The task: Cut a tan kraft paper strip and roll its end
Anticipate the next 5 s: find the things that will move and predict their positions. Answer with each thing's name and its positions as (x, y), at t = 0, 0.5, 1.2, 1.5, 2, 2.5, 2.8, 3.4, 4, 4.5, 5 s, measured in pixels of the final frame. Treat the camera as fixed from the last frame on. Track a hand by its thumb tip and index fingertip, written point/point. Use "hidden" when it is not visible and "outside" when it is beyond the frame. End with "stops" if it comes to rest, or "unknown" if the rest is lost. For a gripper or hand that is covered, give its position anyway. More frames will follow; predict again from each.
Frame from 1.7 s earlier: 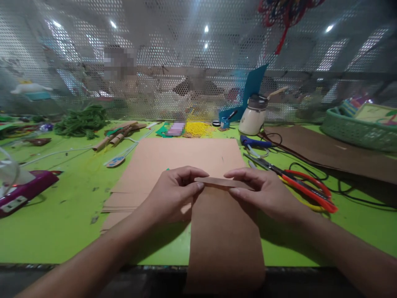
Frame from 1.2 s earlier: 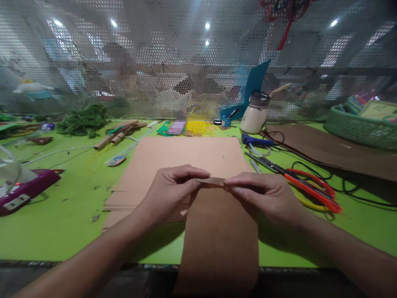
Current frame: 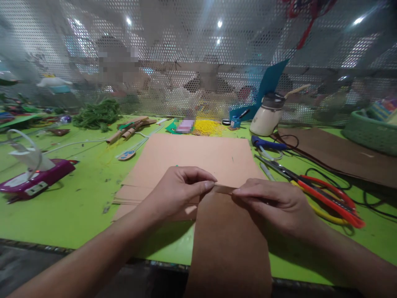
tan kraft paper strip: (230, 243) (227, 244) (235, 257) (236, 257) (238, 257) (238, 258) (239, 261) (244, 263) (237, 252) (237, 248) (241, 244)
left hand: (222, 185)/(218, 184) (220, 186)/(220, 184) (226, 197)/(231, 197) (226, 199)/(231, 195) (221, 178)/(221, 209) (228, 201)/(220, 215) (228, 202)/(219, 218) (231, 206)/(219, 224) (221, 192)/(210, 206) (220, 188)/(210, 202) (218, 190)/(206, 201)
right hand: (246, 203)/(233, 199) (249, 204)/(233, 188) (233, 202)/(233, 214) (234, 203)/(235, 215) (235, 202)/(232, 214) (234, 206)/(231, 216) (237, 205)/(240, 219) (235, 211)/(235, 220) (248, 198)/(253, 209) (260, 195)/(269, 208) (266, 194)/(275, 203)

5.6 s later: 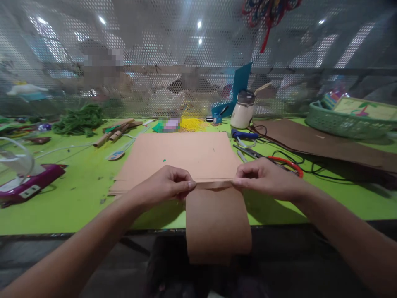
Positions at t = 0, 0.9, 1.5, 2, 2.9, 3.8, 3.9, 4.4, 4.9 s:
tan kraft paper strip: (218, 223) (217, 254) (217, 256) (217, 256) (218, 256) (219, 258) (217, 259) (217, 262) (213, 266)
left hand: (200, 187)/(190, 197) (193, 201)/(194, 192) (195, 217)/(212, 204) (194, 226)/(207, 209) (190, 217)/(198, 216) (189, 225)/(196, 220) (181, 222)/(196, 215) (191, 208)/(191, 213) (201, 211)/(197, 209)
right hand: (234, 186)/(243, 192) (233, 206)/(231, 198) (231, 213)/(210, 205) (233, 214)/(211, 208) (249, 213)/(228, 211) (255, 219)/(227, 211) (264, 220)/(232, 210) unknown

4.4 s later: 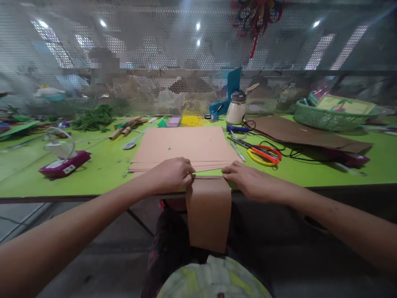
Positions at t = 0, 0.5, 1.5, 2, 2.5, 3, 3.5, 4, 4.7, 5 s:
tan kraft paper strip: (208, 212) (206, 213) (211, 224) (209, 227) (207, 222) (207, 217) stops
left hand: (190, 177)/(190, 183) (197, 178)/(195, 179) (195, 145)/(195, 148) (204, 177)/(206, 178) (198, 178)/(201, 179) (200, 176)/(199, 179) (195, 175)/(195, 181) (197, 176)/(195, 180) (192, 178)/(190, 184) (191, 177)/(188, 182)

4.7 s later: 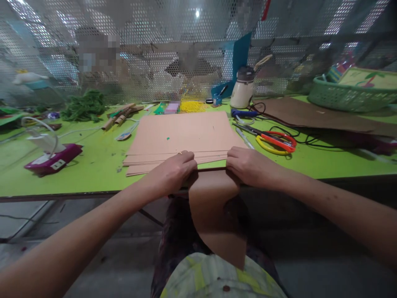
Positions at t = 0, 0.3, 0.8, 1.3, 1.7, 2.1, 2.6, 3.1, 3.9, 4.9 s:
tan kraft paper strip: (214, 214) (214, 214) (214, 215) (216, 214) (219, 218) (226, 225) (218, 229) (223, 225) (222, 225) (216, 221)
left hand: (193, 171)/(192, 177) (193, 170)/(190, 175) (192, 168)/(196, 168) (219, 167)/(210, 176) (214, 184)/(215, 187) (213, 198)/(215, 197) (215, 200)/(215, 202) (207, 196)/(208, 199) (215, 180)/(215, 184) (198, 183)/(195, 186)
right hand: (230, 166)/(232, 170) (231, 166)/(234, 171) (235, 170)/(234, 174) (237, 168)/(228, 166) (239, 181)/(231, 174) (247, 193)/(243, 194) (242, 194)/(239, 195) (236, 189)/(235, 193) (228, 173)/(230, 178) (228, 165)/(232, 175)

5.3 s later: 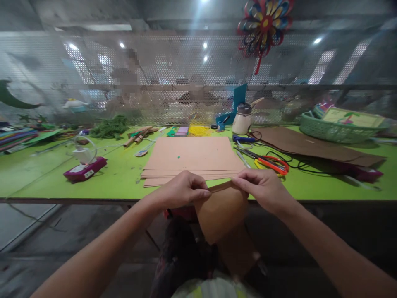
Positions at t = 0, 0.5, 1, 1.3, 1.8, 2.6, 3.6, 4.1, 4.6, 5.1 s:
tan kraft paper strip: (225, 225) (220, 220) (261, 240) (233, 208) (226, 229) (217, 214) (221, 217) (218, 215) (219, 215) (231, 214)
left hand: (210, 196)/(206, 200) (197, 192)/(192, 202) (246, 200)/(245, 205) (245, 179)/(248, 176) (213, 181)/(214, 183) (209, 177)/(212, 177) (209, 180)/(210, 185) (219, 171)/(211, 182) (224, 178)/(215, 189) (218, 192)/(219, 197)
right hand: (232, 182)/(237, 192) (240, 172)/(238, 185) (274, 225)/(256, 226) (252, 186)/(250, 191) (220, 181)/(218, 185) (227, 179)/(225, 182) (224, 180)/(225, 185) (224, 181)/(226, 185) (227, 182)/(221, 181) (240, 192)/(233, 190)

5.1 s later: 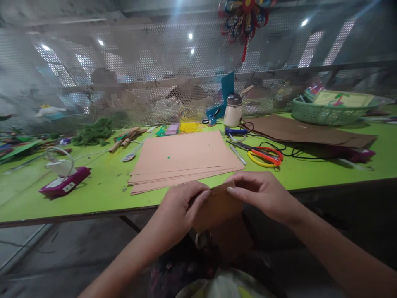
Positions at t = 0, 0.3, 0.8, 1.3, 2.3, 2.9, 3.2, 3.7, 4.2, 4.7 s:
tan kraft paper strip: (223, 217) (230, 223) (221, 227) (219, 231) (213, 241) (214, 236) (213, 238) (213, 234) (211, 233) (217, 232)
left hand: (208, 195)/(210, 199) (204, 210)/(213, 206) (202, 213)/(210, 208) (201, 217)/(211, 214) (199, 214)/(201, 228) (192, 220)/(187, 237) (188, 222)/(183, 240) (191, 220)/(186, 235) (212, 195)/(206, 204) (197, 219)/(194, 225)
right hand: (231, 193)/(224, 191) (238, 205)/(231, 205) (235, 215)/(227, 211) (229, 207)/(226, 212) (212, 201)/(209, 205) (214, 190)/(221, 201) (211, 192)/(219, 201) (212, 189)/(218, 197) (209, 189)/(215, 199) (213, 187)/(219, 197)

